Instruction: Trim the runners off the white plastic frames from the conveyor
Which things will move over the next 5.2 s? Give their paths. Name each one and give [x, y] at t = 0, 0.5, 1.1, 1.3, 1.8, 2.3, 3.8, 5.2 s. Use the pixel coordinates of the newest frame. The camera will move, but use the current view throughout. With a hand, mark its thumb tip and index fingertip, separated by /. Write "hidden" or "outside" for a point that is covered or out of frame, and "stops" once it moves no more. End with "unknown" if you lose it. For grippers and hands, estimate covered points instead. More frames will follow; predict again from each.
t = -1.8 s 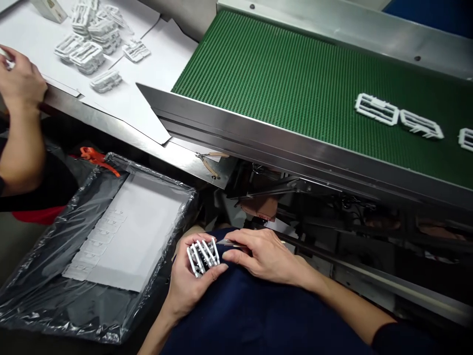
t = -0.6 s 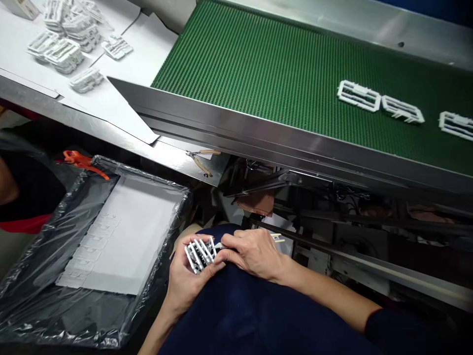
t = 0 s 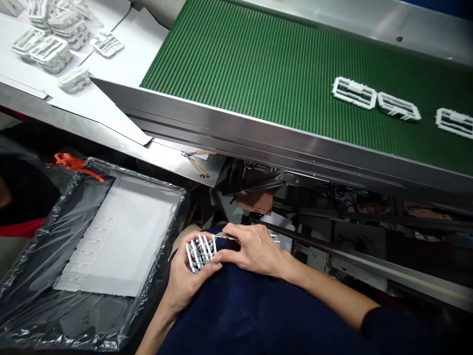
stack of white plastic frames: [201, 252] [202, 251] [202, 250] [203, 248] [204, 246] [205, 244] [208, 243] hidden
left hand: [218, 261]/[205, 237] [219, 258]/[207, 236] [220, 256]/[208, 236] [220, 254]/[207, 234] [220, 253]/[208, 233] [219, 253]/[207, 230] [223, 253]/[212, 230] unknown

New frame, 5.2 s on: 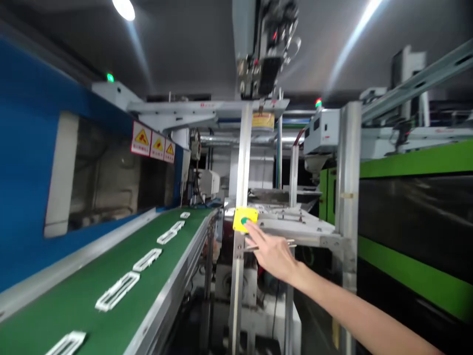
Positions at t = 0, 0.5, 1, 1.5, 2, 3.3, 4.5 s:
trimming knife: [285, 244] [278, 245] outside hidden hidden hidden hidden
right hand: [250, 243]/[244, 229] [252, 243]/[232, 227] outside unknown

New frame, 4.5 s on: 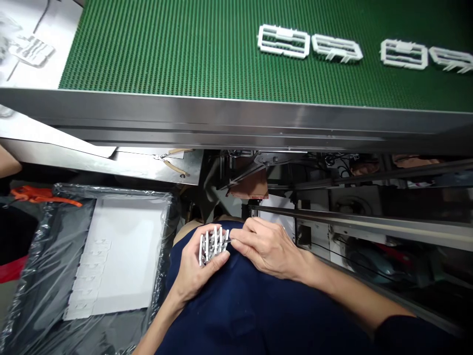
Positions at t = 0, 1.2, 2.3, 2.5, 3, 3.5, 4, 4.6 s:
stack of white plastic frames: [214, 246] [217, 243] [219, 241] [218, 239] [216, 236] [212, 239] stops
trimming knife: [232, 240] [233, 242] [237, 240] [241, 232] [234, 228] [234, 226] [233, 226] [230, 232]
left hand: [225, 253]/[217, 229] [224, 243]/[224, 231] [226, 240]/[226, 228] [227, 239]/[224, 226] [227, 246]/[213, 226] [222, 247]/[212, 230] [223, 252]/[212, 227] [225, 242]/[211, 225]
right hand: [236, 244]/[232, 238] [236, 250]/[232, 244] [240, 247]/[238, 244] [242, 238]/[237, 234] [216, 248]/[212, 219] [216, 247]/[214, 230] [217, 245]/[214, 231] [222, 242]/[225, 235]

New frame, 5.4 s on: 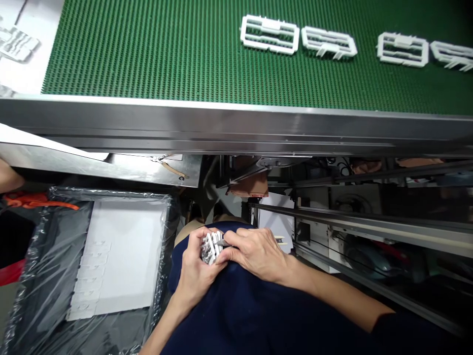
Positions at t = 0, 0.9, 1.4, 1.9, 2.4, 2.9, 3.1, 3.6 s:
right hand: [218, 259]/[222, 240] [220, 259]/[229, 246] [219, 257]/[233, 245] [218, 259]/[225, 238] [223, 260]/[231, 248] [222, 260]/[229, 245] [222, 260]/[228, 245] [222, 261]/[232, 248]

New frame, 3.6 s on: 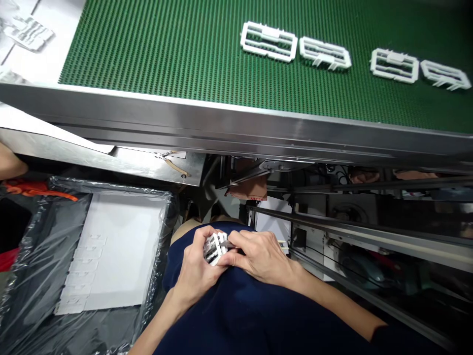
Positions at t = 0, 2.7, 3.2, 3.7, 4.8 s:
stack of white plastic frames: [216, 248] hidden [134, 127] stops
trimming knife: [231, 244] hidden [188, 181] [174, 176] [144, 166]

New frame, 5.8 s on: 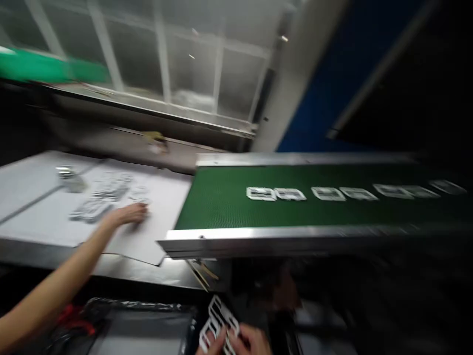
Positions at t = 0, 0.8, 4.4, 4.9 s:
bunch of flat white inserts: [220, 325] outside hidden hidden
left hand: [208, 287]/[207, 287] outside/[401, 343] unknown
right hand: [239, 321]/[240, 338] outside unknown

